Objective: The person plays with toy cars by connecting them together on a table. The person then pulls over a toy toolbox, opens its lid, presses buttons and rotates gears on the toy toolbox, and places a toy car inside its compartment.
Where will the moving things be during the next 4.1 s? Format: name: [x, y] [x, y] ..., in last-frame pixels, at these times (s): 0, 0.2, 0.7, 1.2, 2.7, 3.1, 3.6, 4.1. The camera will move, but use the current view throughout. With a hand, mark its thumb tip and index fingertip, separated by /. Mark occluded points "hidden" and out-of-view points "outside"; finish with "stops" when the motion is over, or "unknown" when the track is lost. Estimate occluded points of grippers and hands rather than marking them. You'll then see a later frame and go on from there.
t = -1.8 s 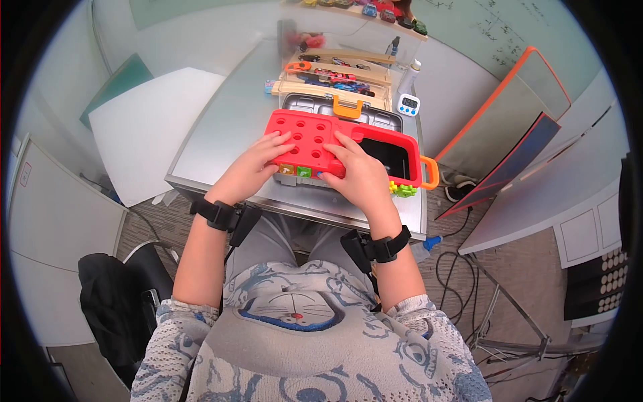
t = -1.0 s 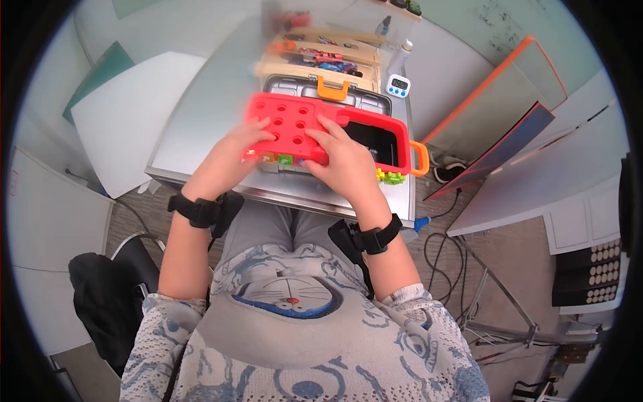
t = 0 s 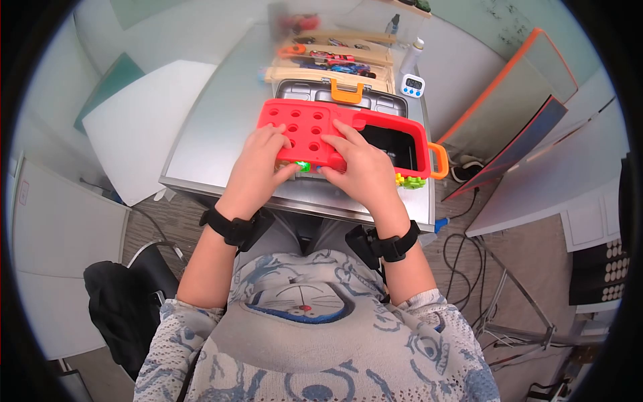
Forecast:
left hand: [292, 169]/[284, 147] [292, 170]/[284, 147] [292, 170]/[285, 146] [295, 170]/[285, 144] [294, 169]/[286, 147] [281, 171]/[288, 146] [280, 171]/[287, 144] [271, 169]/[284, 140]

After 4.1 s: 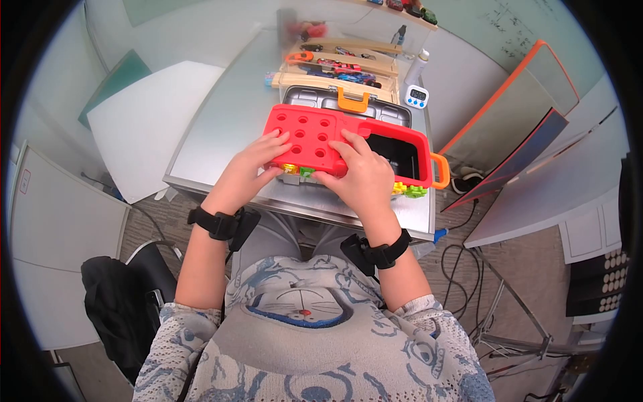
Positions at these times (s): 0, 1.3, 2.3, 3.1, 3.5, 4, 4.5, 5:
left hand: [277, 172]/[292, 144] [311, 166]/[291, 125] [307, 156]/[294, 121] [306, 155]/[292, 122] [301, 151]/[292, 122] [301, 151]/[292, 124] [285, 110]/[275, 104] [288, 169]/[285, 124]

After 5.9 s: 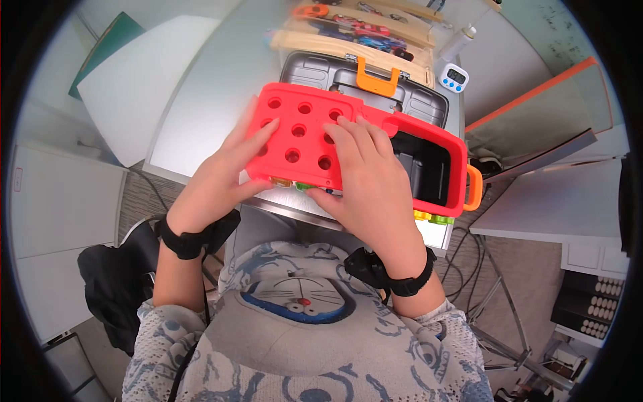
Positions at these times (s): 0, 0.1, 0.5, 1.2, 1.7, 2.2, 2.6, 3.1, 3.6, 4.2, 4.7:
red and gray toy toolbox: [360, 149] [359, 148] [367, 153] stops
left hand: [264, 190]/[280, 121] [264, 190]/[279, 122] [267, 193]/[282, 121] [296, 192]/[309, 109] [299, 190]/[308, 109] [300, 190]/[307, 107] [299, 194]/[308, 106] [292, 192]/[306, 109] [287, 192]/[308, 113] unknown
right hand: [319, 188]/[333, 129] [319, 188]/[334, 128] [317, 188]/[330, 136] [377, 216]/[396, 189] [383, 207]/[393, 192] [380, 207]/[387, 181] [378, 209]/[384, 177] stops

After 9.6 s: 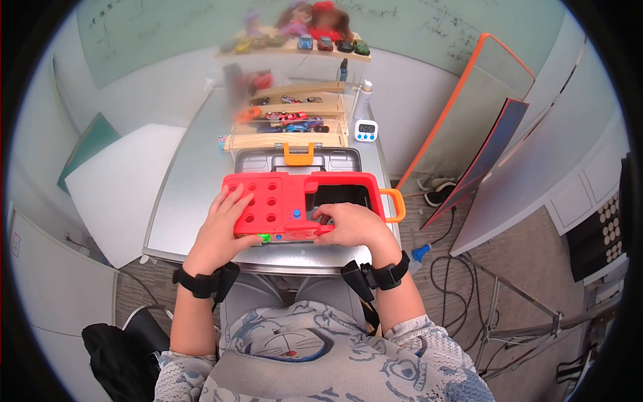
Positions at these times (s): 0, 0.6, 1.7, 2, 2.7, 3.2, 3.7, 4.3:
left hand: [255, 243]/[248, 195] [252, 244]/[251, 199] [259, 247]/[250, 199] [261, 247]/[251, 198] [259, 245]/[249, 196] [240, 238]/[247, 193] [239, 241]/[240, 195] [244, 244]/[245, 199]

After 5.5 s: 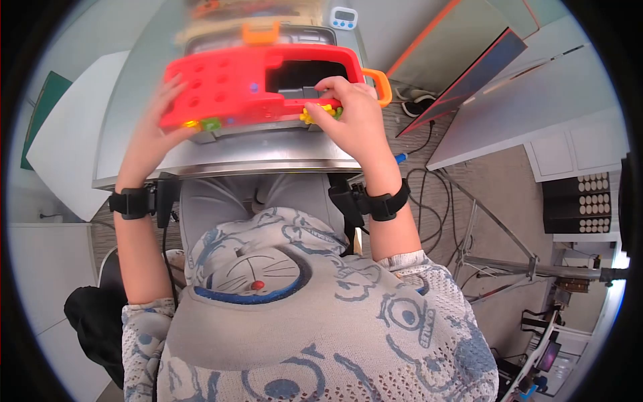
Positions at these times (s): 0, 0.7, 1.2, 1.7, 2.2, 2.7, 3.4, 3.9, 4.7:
right hand: [307, 109]/[320, 91] [325, 103]/[324, 84] [329, 114]/[344, 94] [343, 130]/[353, 104] [345, 132]/[351, 103] [348, 138]/[358, 106] [344, 138]/[350, 105] [343, 136]/[343, 104] [348, 137]/[348, 106]

